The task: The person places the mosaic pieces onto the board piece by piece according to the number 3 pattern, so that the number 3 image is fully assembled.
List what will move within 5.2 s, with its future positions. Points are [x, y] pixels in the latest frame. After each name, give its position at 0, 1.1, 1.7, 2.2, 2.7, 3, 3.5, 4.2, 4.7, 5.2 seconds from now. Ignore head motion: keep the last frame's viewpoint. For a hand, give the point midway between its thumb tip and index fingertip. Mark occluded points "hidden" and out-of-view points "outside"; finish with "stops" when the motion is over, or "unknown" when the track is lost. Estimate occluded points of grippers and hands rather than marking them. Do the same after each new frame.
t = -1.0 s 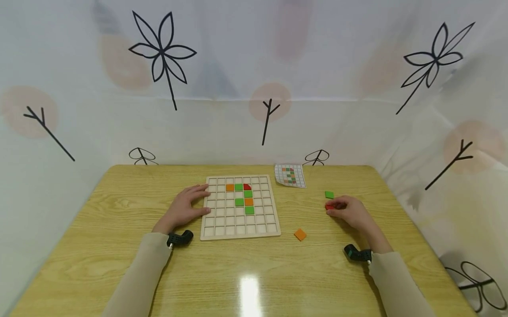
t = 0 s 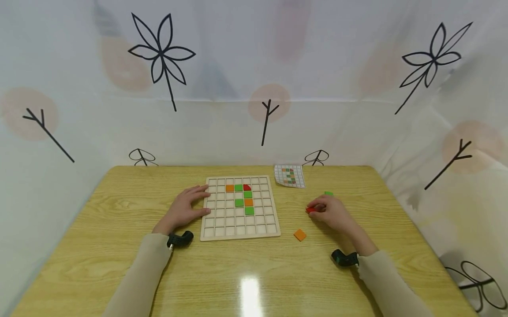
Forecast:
red quarter-circle mosaic piece: [310, 210] [258, 217] [250, 218] stops
right hand: [316, 212] [263, 220] [254, 221] [255, 220] [257, 218] [256, 219] [257, 221] [265, 208] [293, 198] [330, 194]

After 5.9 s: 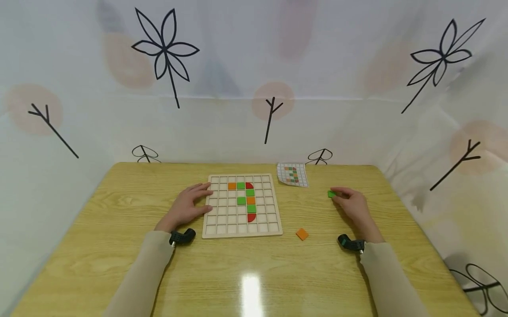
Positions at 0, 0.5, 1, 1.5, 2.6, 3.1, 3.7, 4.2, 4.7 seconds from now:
green square mosaic piece: [332, 194] [332, 196] [334, 198] [333, 198] [299, 200] [274, 204] [251, 212] [244, 217] [243, 217]
right hand: [340, 194] [340, 195] [340, 197] [338, 198] [304, 202] [278, 206] [255, 214] [249, 220] [248, 220]

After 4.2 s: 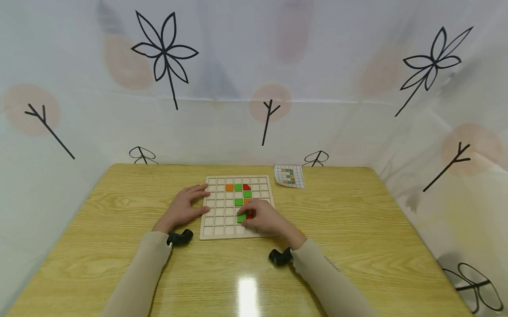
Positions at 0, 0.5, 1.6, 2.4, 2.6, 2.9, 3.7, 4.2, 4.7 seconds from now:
right hand: [246, 221] [245, 221] [250, 214] [293, 211] [302, 215] [307, 222] [304, 238] [303, 234] [299, 230]

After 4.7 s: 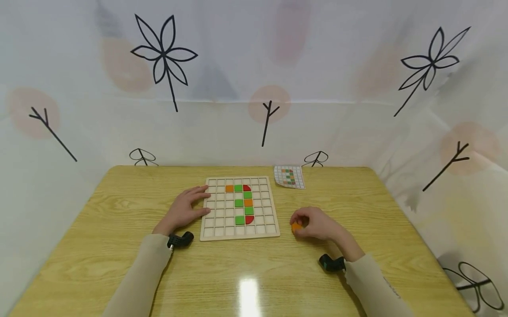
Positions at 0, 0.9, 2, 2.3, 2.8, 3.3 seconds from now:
orange square mosaic piece: [296, 227] [282, 222] [240, 218] [234, 219] [231, 221] [230, 221]
right hand: [299, 230] [286, 225] [243, 221] [237, 223] stops

